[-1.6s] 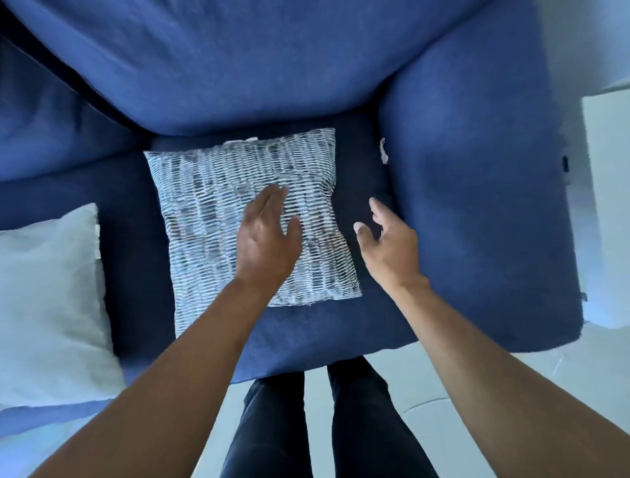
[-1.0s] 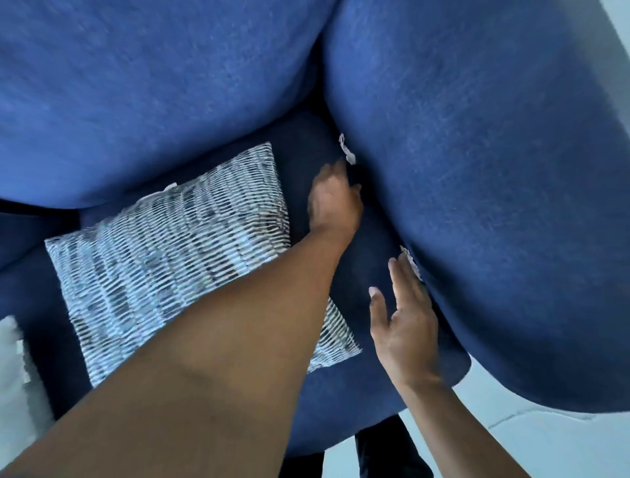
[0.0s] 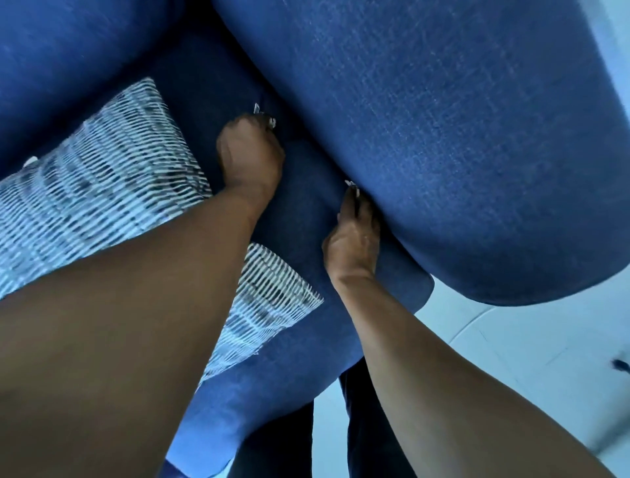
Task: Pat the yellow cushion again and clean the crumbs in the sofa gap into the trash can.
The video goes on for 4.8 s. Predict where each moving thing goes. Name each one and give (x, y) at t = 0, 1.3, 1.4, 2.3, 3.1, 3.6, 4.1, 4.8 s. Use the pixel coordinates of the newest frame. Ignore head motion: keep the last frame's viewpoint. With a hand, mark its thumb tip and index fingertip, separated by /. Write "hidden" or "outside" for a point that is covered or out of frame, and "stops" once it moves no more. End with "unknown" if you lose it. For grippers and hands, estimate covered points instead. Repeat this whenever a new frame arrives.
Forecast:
white paper scrap: (265, 115) (30, 455) outside hidden hidden outside outside outside
white paper scrap: (352, 186) (308, 455) outside hidden hidden hidden hidden outside
left hand: (256, 128)/(261, 131) outside/(23, 429) outside unknown
right hand: (347, 221)/(358, 184) (401, 469)/(363, 450) outside unknown

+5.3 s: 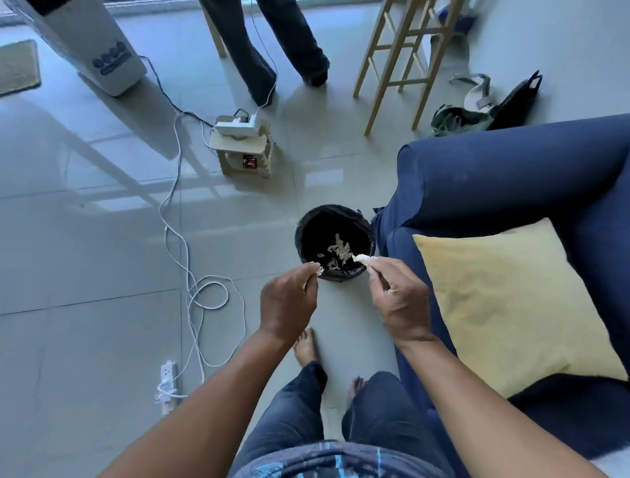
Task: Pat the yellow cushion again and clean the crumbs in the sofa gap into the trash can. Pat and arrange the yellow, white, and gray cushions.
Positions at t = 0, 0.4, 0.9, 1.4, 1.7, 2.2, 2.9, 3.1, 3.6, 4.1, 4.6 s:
white paper scrap: (320, 270) (314, 247) (324, 245) hidden hidden hidden hidden hidden hidden hidden hidden
white paper scrap: (361, 259) (345, 226) hidden hidden hidden hidden hidden hidden hidden hidden hidden
left hand: (309, 274)/(316, 267) (308, 251)/(313, 245) (319, 247)/(323, 245) (330, 243)/(328, 233) (351, 238)/(346, 225) (389, 225)/(386, 196) (519, 252)/(534, 204) (571, 264)/(591, 221) (616, 285)/outside (604, 257)/(627, 230) (568, 271)/(586, 249)
right hand: (376, 266)/(369, 255) (355, 232)/(352, 228) (352, 247)/(351, 241) (367, 246)/(366, 239) (392, 234)/(393, 226) (445, 239)/(462, 222) (573, 293)/(627, 285) (625, 313)/outside outside outside (598, 321)/(625, 334)

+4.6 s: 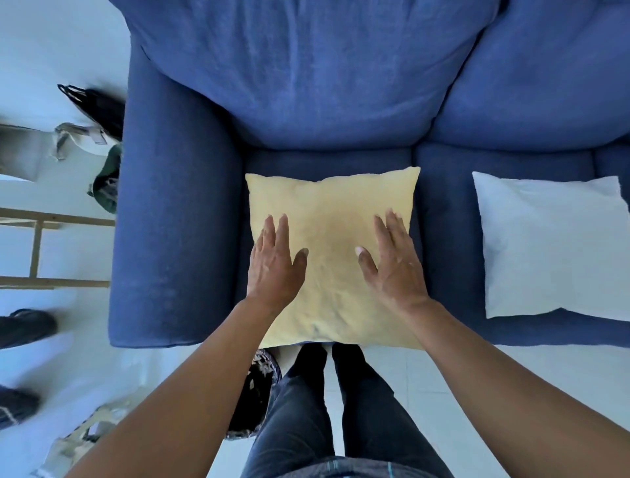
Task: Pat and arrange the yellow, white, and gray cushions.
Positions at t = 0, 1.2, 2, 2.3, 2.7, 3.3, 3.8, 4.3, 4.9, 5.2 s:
yellow cushion: (333, 256) (334, 251) (335, 118) (329, 98) (329, 120) (327, 115) (321, 124) (310, 122) stops
left hand: (302, 248)/(280, 216) (291, 233)/(279, 234) (260, 158)/(251, 129) (263, 136)/(248, 108) (261, 133)/(251, 116) (209, 32)/(204, 36) (209, 36)/(204, 47) (208, 67)/(204, 67) (379, 151)/(371, 117) (510, 238)/(512, 183)
right hand: (361, 247)/(379, 218) (369, 226)/(384, 225) (407, 130)/(419, 109) (386, 120)/(403, 102) (380, 130)/(392, 119) (444, 23)/(447, 27) (441, 37)/(440, 45) (444, 68)/(442, 67) (499, 165)/(531, 142) (611, 268)/outside

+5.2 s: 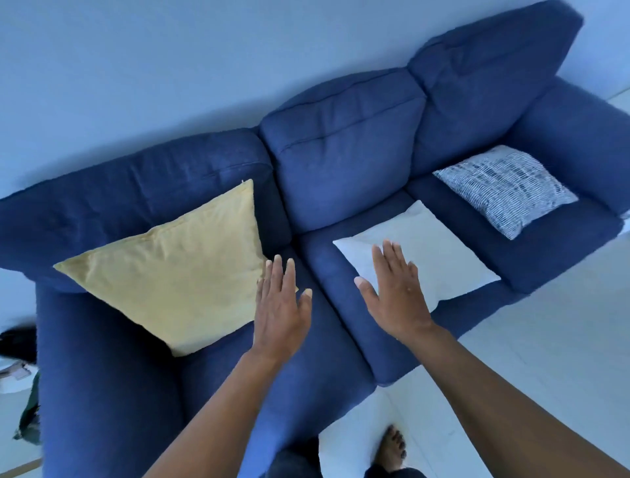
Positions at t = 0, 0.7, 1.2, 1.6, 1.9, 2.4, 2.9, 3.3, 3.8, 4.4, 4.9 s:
white cushion: (418, 256) (418, 256) (418, 256) (418, 256) (418, 256) (418, 256) (408, 260) (408, 232) (380, 179) stops
left hand: (310, 291)/(293, 261) (472, 287)/(450, 250) (445, 230)/(423, 205) (426, 221)/(400, 205) (420, 230)/(392, 222) (397, 252)/(376, 247) (382, 255)/(369, 268) (391, 237)/(376, 238) (366, 195)/(348, 194) (334, 161)/(332, 174) (328, 167)/(329, 173)
right hand: (368, 278)/(384, 249) (528, 296)/(549, 264) (496, 224)/(506, 198) (470, 207)/(469, 185) (456, 206)/(450, 188) (427, 239)/(422, 224) (423, 227)/(431, 228) (438, 201)/(437, 201) (421, 163)/(419, 156) (413, 129)/(417, 137) (424, 128)/(423, 130)

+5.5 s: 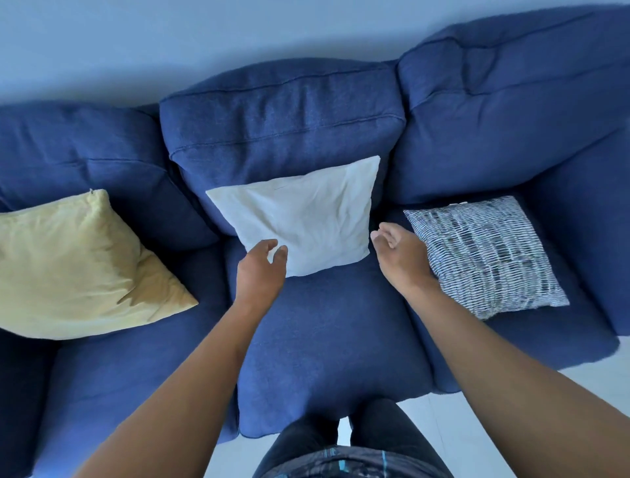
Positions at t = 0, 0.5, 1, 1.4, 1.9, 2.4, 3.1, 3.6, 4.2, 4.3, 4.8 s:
gray patterned cushion: (484, 256) (484, 256) (484, 256) (484, 256) (484, 256) (484, 256) (484, 256) (484, 256) (479, 259) (480, 259) (531, 221)
left hand: (281, 245)/(276, 241) (363, 295)/(342, 260) (514, 344)/(488, 292) (611, 360)/(584, 306) (601, 310)/(572, 264) (577, 273)/(545, 236) (546, 258)/(514, 235) (488, 244)/(462, 229) (461, 230)/(426, 235) (463, 228)/(434, 237) (501, 229)/(486, 225)
right hand: (377, 237)/(379, 236) (411, 299)/(430, 274) (564, 357)/(598, 322) outside outside outside (586, 245)/(581, 214) (521, 238)/(516, 215) (504, 226)/(514, 214) (508, 222)/(513, 218) (592, 195)/(584, 193)

